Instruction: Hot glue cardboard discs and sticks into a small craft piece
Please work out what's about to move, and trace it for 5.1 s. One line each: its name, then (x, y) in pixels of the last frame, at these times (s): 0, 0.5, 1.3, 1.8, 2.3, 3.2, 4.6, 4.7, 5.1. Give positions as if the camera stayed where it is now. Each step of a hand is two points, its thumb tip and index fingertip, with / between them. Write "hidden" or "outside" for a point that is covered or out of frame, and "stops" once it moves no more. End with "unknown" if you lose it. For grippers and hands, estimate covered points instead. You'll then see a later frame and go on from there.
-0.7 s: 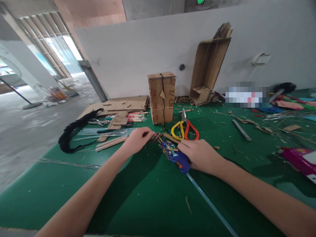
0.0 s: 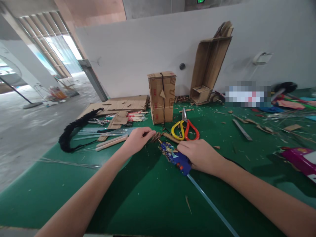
blue hot glue gun: (180, 160) (179, 162) (179, 163) (180, 164) (179, 163) (189, 153) (211, 127) (211, 126) (216, 126)
layered cardboard disc stack: (156, 137) (156, 138) (155, 139) (154, 139) (155, 139) (151, 125) (145, 119) (144, 119) (152, 123)
thin wooden stick: hidden hidden (161, 144) (163, 144) (165, 144) (161, 118) (149, 109) (149, 108) (152, 111)
left hand: (155, 132)/(150, 140) (156, 132)/(147, 140) (156, 131)/(145, 140) (156, 131)/(143, 139) (156, 131)/(145, 140) (149, 126)/(149, 131) (144, 124)/(142, 122) (145, 125)/(142, 123) (154, 128)/(154, 128)
right hand: (186, 158)/(182, 155) (185, 159)/(183, 156) (184, 159)/(183, 157) (183, 160)/(183, 158) (184, 160)/(183, 157) (184, 155)/(186, 150) (212, 129)/(218, 126) (212, 126)/(217, 120) (170, 138)/(169, 129)

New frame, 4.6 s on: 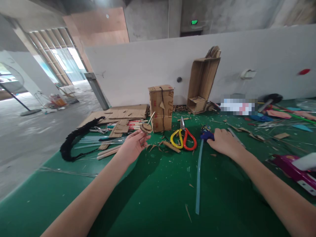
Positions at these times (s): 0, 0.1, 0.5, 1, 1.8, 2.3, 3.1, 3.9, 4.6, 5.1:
layered cardboard disc stack: (146, 128) (146, 128) (153, 132) (164, 138) (165, 137) (166, 138) (174, 141) (173, 140) (175, 140) (170, 134)
thin wooden stick: (151, 119) (150, 118) (153, 121) (167, 126) (167, 126) (168, 127) (178, 132) (174, 132) (175, 132) (170, 128)
left hand: (146, 133)/(144, 131) (146, 133)/(144, 132) (154, 137)/(155, 136) (166, 143)/(167, 144) (167, 142)/(167, 145) (166, 143)/(167, 149) (172, 147)/(175, 149) (173, 153)/(174, 159) (173, 157)/(178, 161) (172, 150)/(175, 156)
right hand: (209, 138)/(214, 135) (209, 135)/(213, 129) (170, 146)/(169, 138) (165, 144)/(161, 137) (166, 143)/(163, 141) (166, 144)/(165, 139) (166, 142)/(162, 138) (165, 144)/(161, 144) (166, 145)/(164, 146) (167, 141)/(161, 142)

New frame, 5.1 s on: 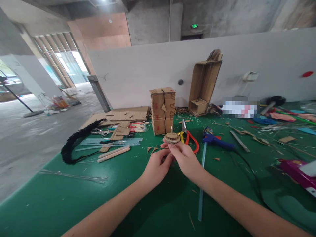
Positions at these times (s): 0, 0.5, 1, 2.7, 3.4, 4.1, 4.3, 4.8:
layered cardboard disc stack: (172, 138) (169, 145) (169, 144) (166, 147) (164, 150) (165, 155) (165, 159) (165, 159)
thin wooden stick: (172, 131) hidden hidden (162, 142) (160, 146) (159, 153) stops
left hand: (174, 153)/(177, 160) (153, 136)/(153, 136) (155, 138)/(157, 138) (173, 157)/(161, 133) (172, 156)/(164, 133) (172, 167)/(167, 136) (171, 172)/(177, 150) (168, 167)/(172, 156)
right hand: (169, 145)/(163, 145) (174, 148)/(168, 152) (176, 147)/(175, 152) (168, 153)/(162, 151) (168, 154)/(160, 154) (172, 157)/(163, 156) (173, 161)/(170, 163) (169, 159)/(172, 169)

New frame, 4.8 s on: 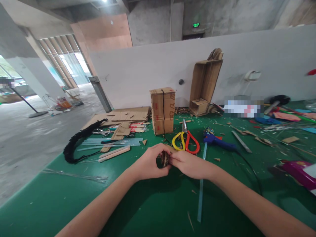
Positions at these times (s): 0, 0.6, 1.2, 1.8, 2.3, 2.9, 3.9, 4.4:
layered cardboard disc stack: (164, 159) (161, 152) (163, 155) (160, 151) (157, 146) (157, 147) (157, 150) (160, 150)
thin wooden stick: (158, 152) (158, 152) (159, 153) (157, 150) hidden hidden (167, 162) (167, 162)
left hand: (167, 167)/(171, 157) (167, 158)/(166, 151) (167, 163)/(170, 153) (166, 159)/(166, 149) (164, 152)/(163, 145) (163, 153)/(163, 145) (162, 158)/(164, 142) (167, 160)/(166, 141)
right hand: (169, 159)/(172, 169) (172, 156)/(167, 156) (171, 156)/(174, 164) (169, 154)/(170, 164) (172, 152)/(167, 150) (171, 151)/(170, 155) (165, 151)/(161, 149) (164, 152)/(161, 156)

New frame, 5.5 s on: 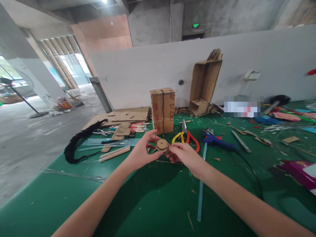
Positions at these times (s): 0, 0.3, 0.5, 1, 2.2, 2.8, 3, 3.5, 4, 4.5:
layered cardboard disc stack: (162, 145) (156, 138) (156, 138) (160, 144) (151, 137) (158, 140) (159, 140) (162, 140) stops
thin wooden stick: (167, 162) (167, 162) (167, 162) (167, 162) (163, 160) (165, 149) (165, 146) (169, 145) stops
single cardboard disc: (165, 149) (168, 144) (172, 140) (169, 137) (166, 146) stops
left hand: (162, 152)/(159, 132) (157, 144)/(151, 126) (157, 144)/(151, 126) (161, 152)/(159, 133) (156, 142)/(153, 132) (157, 142)/(162, 139) (159, 144)/(161, 137) (163, 148)/(160, 138) (160, 144)/(162, 139) (163, 149)/(164, 137)
right hand: (169, 147)/(165, 152) (172, 145)/(170, 149) (175, 143)/(174, 143) (177, 142)/(174, 140) (169, 158)/(169, 160) (171, 150)/(170, 152) (171, 150)/(171, 152) (169, 148)/(171, 148) (171, 146)/(172, 149) (172, 146)/(172, 148)

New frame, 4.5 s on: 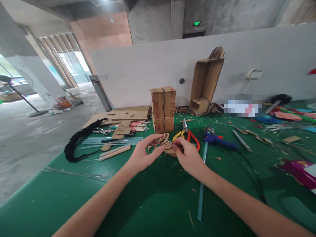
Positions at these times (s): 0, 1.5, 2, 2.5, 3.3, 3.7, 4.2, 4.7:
thin wooden stick: (170, 142) (171, 140) (166, 145) (166, 145) (170, 148) (166, 146) (169, 148) (171, 144)
left hand: (164, 148)/(165, 135) (159, 143)/(158, 129) (160, 144)/(161, 138) (160, 144)/(160, 139) (164, 148)/(166, 144) (160, 145)/(159, 146) (163, 149)/(164, 148) (165, 147)/(159, 131)
right hand: (173, 145)/(172, 147) (172, 144)/(174, 148) (168, 146)/(170, 154) (168, 147)/(171, 149) (171, 144)/(172, 153) (169, 146)/(169, 151) (170, 147)/(172, 153) (170, 144)/(172, 149)

